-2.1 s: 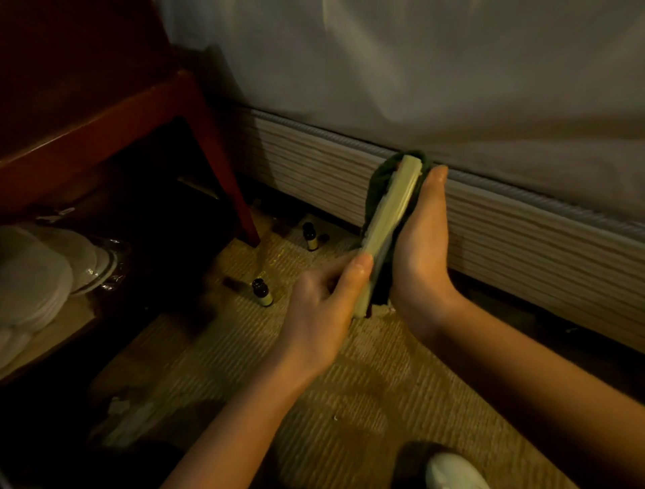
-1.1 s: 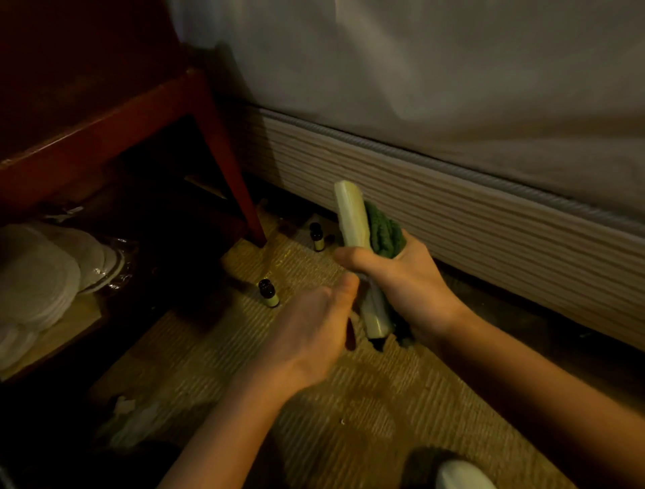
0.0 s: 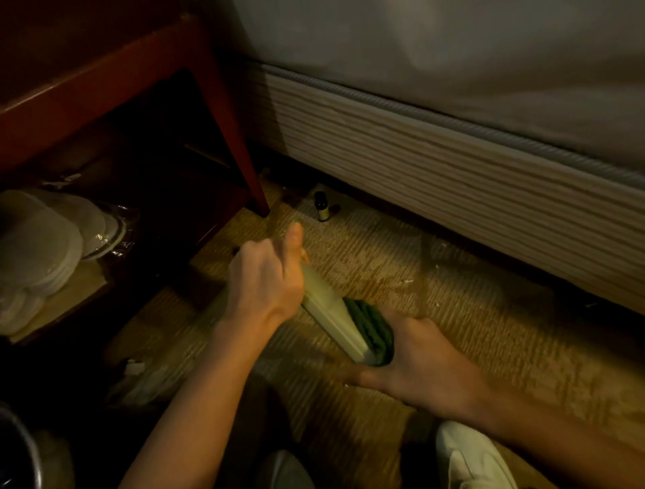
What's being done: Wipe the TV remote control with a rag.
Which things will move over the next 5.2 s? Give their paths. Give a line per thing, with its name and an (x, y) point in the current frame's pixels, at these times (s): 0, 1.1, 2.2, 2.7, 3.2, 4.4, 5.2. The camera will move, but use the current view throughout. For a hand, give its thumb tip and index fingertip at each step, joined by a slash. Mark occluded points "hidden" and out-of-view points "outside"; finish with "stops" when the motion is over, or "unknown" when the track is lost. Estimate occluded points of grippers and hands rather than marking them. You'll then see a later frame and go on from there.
gray TV remote control: (324, 305) (328, 302) (304, 265) (257, 231) (210, 196) outside outside
green rag: (371, 328) (342, 290) (339, 294) (311, 261) (278, 221) outside outside
left hand: (293, 220)/(311, 263) (322, 209)/(313, 254) (302, 231)/(287, 230) unknown
right hand: (330, 370)/(347, 320) (317, 327)/(331, 276) (347, 280)/(335, 293) unknown

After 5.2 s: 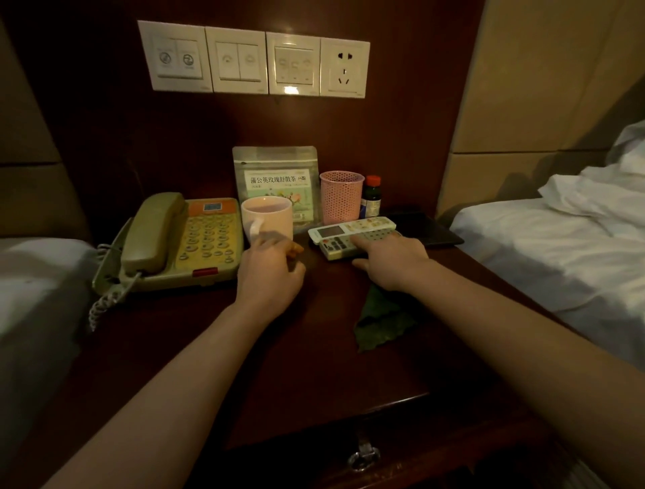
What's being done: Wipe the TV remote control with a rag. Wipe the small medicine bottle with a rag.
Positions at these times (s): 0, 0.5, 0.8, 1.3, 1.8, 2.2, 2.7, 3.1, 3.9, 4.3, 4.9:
green rag: (386, 317) (400, 352) (413, 407) outside outside outside outside outside outside outside outside
left hand: (297, 258)/(298, 243) (324, 281)/(304, 259) (334, 310)/(309, 288) outside outside outside outside outside outside outside outside
right hand: (353, 255)/(352, 231) (358, 283)/(373, 276) (377, 339)/(388, 318) outside outside outside outside outside outside outside outside

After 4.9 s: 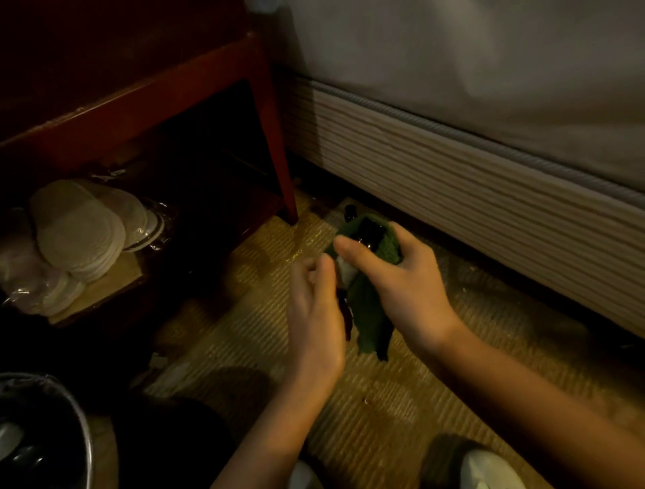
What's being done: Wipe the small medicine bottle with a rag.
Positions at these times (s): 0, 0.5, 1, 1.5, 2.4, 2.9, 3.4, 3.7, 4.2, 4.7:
green rag: (370, 297) (381, 286) (365, 299) (406, 341) (406, 344) (357, 310) (397, 389) (372, 313) (385, 336) (395, 260)
small dark medicine bottle: (357, 252) (372, 250) (365, 277) (358, 301) (386, 315) (388, 336) (390, 358) (376, 332) (353, 291) (368, 262)
left hand: (328, 251)/(345, 250) (333, 249)/(347, 272) (362, 252)/(333, 305) (354, 246)/(334, 294) (338, 267)/(353, 307) (332, 267)/(342, 302) (369, 290)/(361, 321) (353, 268)/(348, 314) (333, 257)/(357, 269) (370, 271)/(385, 266)
right hand: (339, 244)/(342, 235) (341, 259)/(357, 247) (339, 328)/(353, 291) (359, 333)/(364, 312) (410, 229)/(379, 285) (344, 279)/(362, 301) (375, 391)/(358, 373) (364, 346)/(366, 318) (347, 296)/(342, 306) (387, 234)/(374, 248)

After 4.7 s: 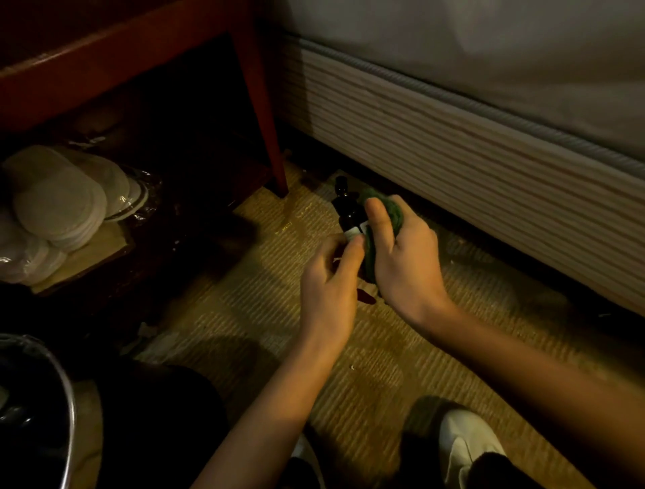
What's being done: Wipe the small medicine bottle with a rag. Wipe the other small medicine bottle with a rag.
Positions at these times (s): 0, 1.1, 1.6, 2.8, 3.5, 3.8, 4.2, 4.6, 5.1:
green rag: (380, 224) (299, 88) outside outside outside outside outside outside (387, 161)
small dark medicine bottle: (353, 224) (285, 137) outside outside outside outside stops
left hand: (355, 236)/(370, 230) (253, 98)/(285, 143) outside outside outside outside outside outside (270, 185)/(267, 172)
right hand: (372, 195)/(360, 212) (270, 26)/(297, 93) outside outside outside outside outside outside (379, 139)/(374, 155)

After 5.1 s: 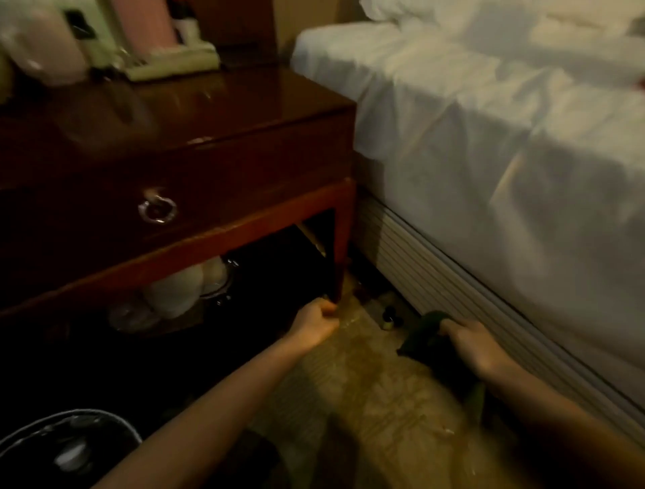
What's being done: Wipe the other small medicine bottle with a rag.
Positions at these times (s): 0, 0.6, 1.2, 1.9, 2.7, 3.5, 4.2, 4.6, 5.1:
green rag: (438, 351) (439, 410) (459, 367) (471, 299) (450, 334) (490, 392) (502, 345) (459, 366) (465, 369)
small dark medicine bottle: (388, 319) (398, 320) (452, 283) (475, 290) (420, 320) (505, 374) (482, 358) (444, 355) (521, 388)
left hand: (335, 320)/(335, 305) (402, 334)/(384, 315) (438, 301)/(439, 275) (436, 176)/(435, 199) (395, 231)/(427, 253) (453, 211)/(467, 170) (450, 202)/(436, 283) (382, 185)/(417, 252) (430, 242)/(445, 316)
right hand: (436, 330)/(428, 341) (445, 392)/(434, 396) (459, 333)/(446, 345) (518, 210)/(473, 243) (463, 267)/(445, 306) (519, 270)/(495, 313) (524, 223)/(482, 266) (428, 260)/(413, 234) (431, 252)/(441, 272)

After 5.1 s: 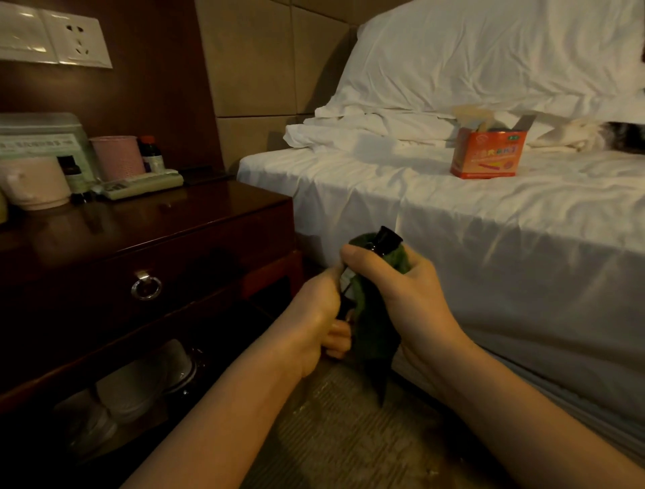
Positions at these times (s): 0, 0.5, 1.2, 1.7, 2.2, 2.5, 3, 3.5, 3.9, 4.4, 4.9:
green rag: (375, 313) (378, 270) (400, 418) (333, 418) (268, 415) (277, 340) (319, 378) (355, 407) (354, 339) (365, 380) (360, 386)
small dark medicine bottle: (366, 264) (366, 284) (366, 318) (315, 333) (249, 335) (262, 319) (284, 317) (312, 320) (335, 299) (325, 319) (312, 321)
left hand: (346, 257)/(363, 294) (389, 242)/(365, 271) (372, 254)/(344, 301) (323, 263)/(312, 314) (259, 267)/(244, 323) (273, 269)/(247, 317) (285, 247)/(274, 299) (306, 244)/(303, 302) (293, 250)/(299, 291) (302, 250)/(291, 312) (280, 247)/(280, 304)
right hand: (341, 250)/(350, 262) (347, 300)/(357, 269) (353, 376)/(336, 363) (311, 400)/(297, 386) (223, 387)/(233, 387) (255, 355)/(272, 352) (271, 370)/(281, 351) (299, 398)/(295, 367) (368, 245)/(340, 291) (322, 299)/(317, 305) (308, 305)/(298, 325)

